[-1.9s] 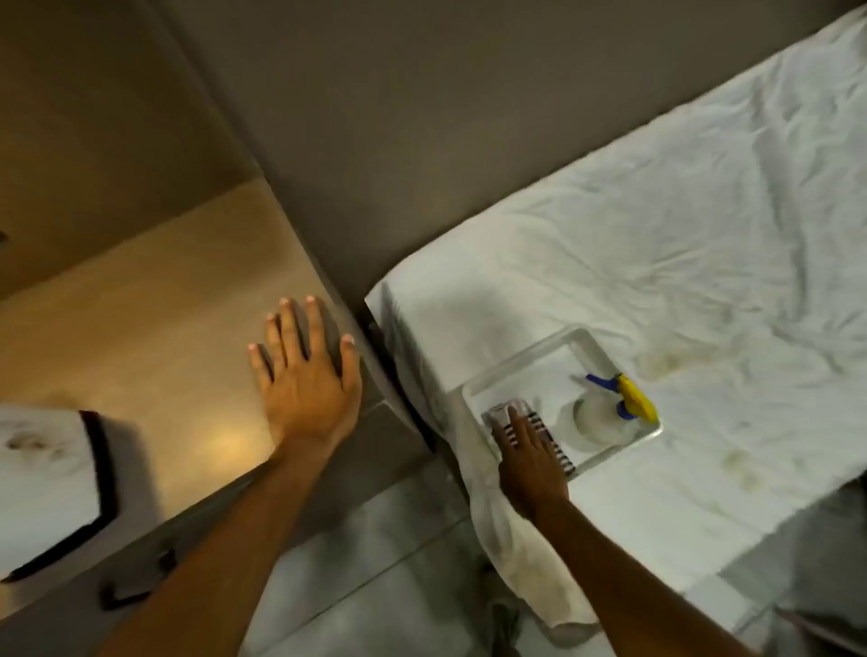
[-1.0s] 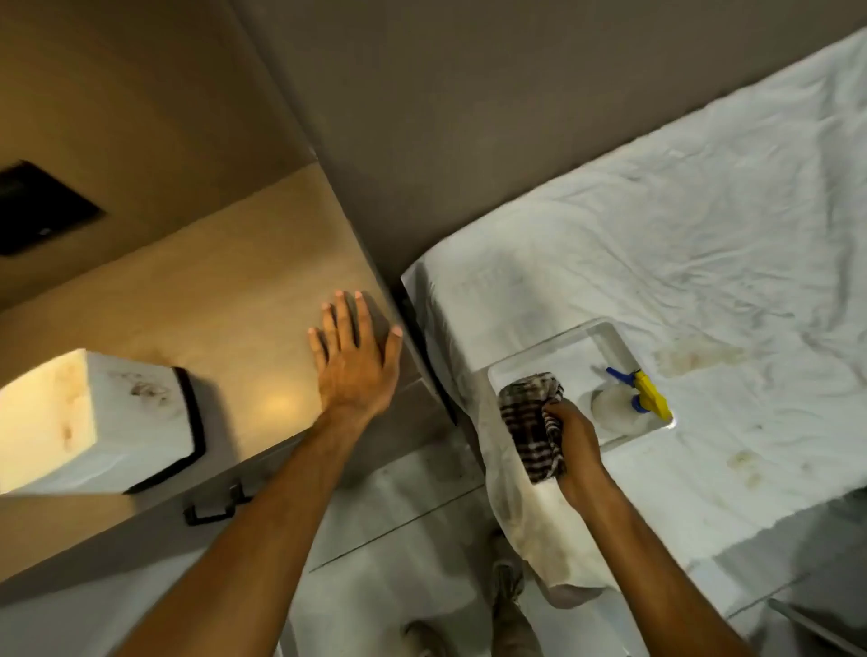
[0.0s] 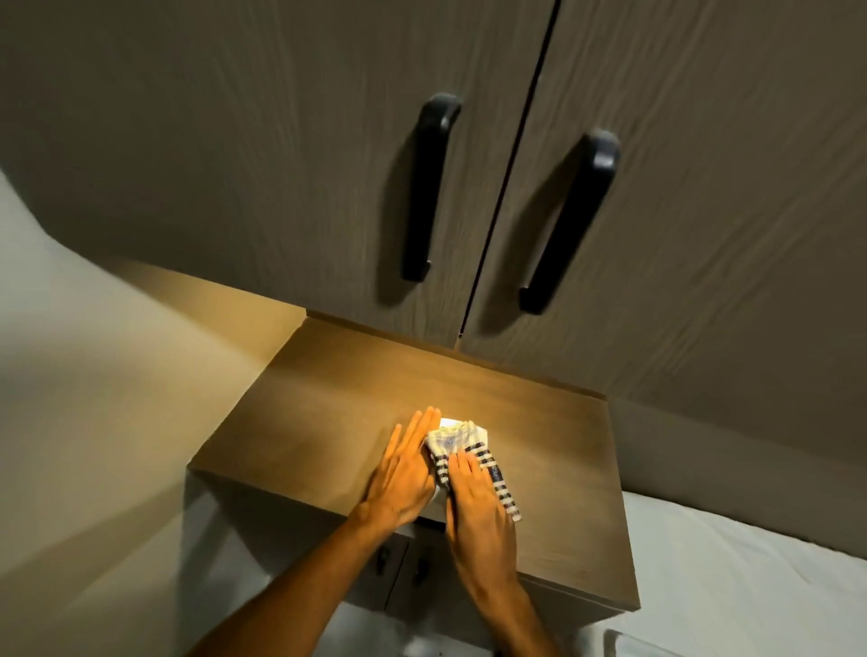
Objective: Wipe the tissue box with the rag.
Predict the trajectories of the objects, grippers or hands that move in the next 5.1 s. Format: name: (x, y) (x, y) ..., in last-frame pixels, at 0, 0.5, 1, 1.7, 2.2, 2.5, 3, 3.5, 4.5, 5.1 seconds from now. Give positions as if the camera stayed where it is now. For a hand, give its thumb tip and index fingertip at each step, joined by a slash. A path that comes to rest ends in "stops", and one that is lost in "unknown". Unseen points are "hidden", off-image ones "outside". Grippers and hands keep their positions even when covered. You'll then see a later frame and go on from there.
black-and-white checkered rag: (470, 458) (461, 466) (461, 467) (463, 438) (461, 445) (472, 449) (468, 455) (468, 464) (471, 460) (460, 502)
right hand: (451, 497)/(455, 454) (452, 525)/(459, 471) (462, 521)/(466, 466) (456, 464)/(454, 436) (455, 477)/(457, 439) (468, 492)/(477, 448) (471, 500)/(474, 453) (469, 508)/(471, 459) (469, 505)/(472, 459) (467, 555)/(460, 494)

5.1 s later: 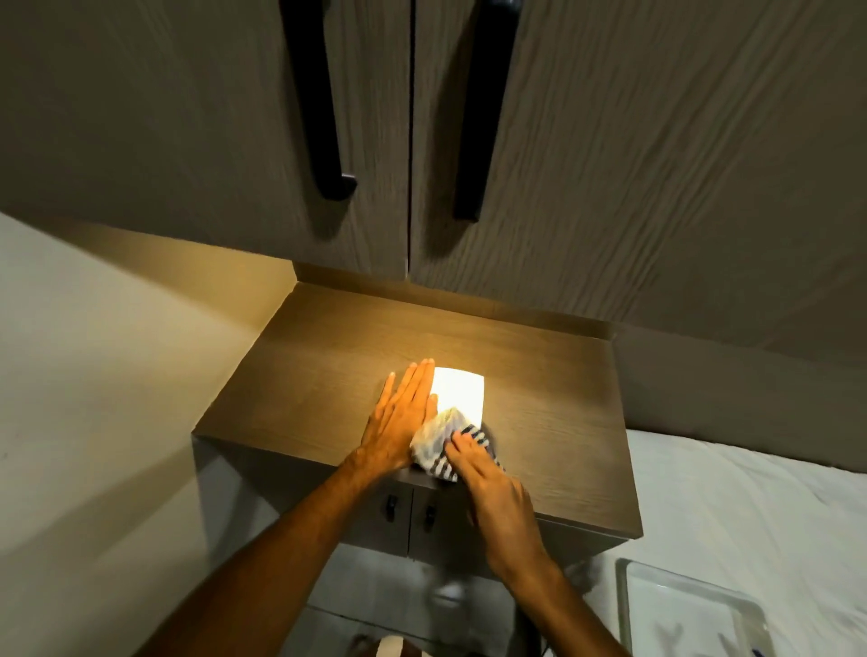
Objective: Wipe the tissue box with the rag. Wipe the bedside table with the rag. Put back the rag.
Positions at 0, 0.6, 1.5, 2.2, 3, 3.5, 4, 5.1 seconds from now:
black-and-white checkered rag: (450, 444) (499, 430) (500, 412) (495, 426) (500, 413) (500, 427) (497, 440) outside
left hand: (441, 404)/(430, 365) (476, 390)/(472, 366) (480, 389)/(472, 360) (477, 389)/(471, 361) (479, 389)/(473, 360) (480, 390)/(474, 361) (478, 389)/(472, 360) (626, 516)/(608, 473)
right hand: (462, 495)/(450, 437) (498, 435)/(493, 430) (491, 419)/(483, 417) (486, 435)/(478, 427) (495, 424)/(487, 420) (492, 439)/(487, 432) (487, 455)/(486, 446) outside

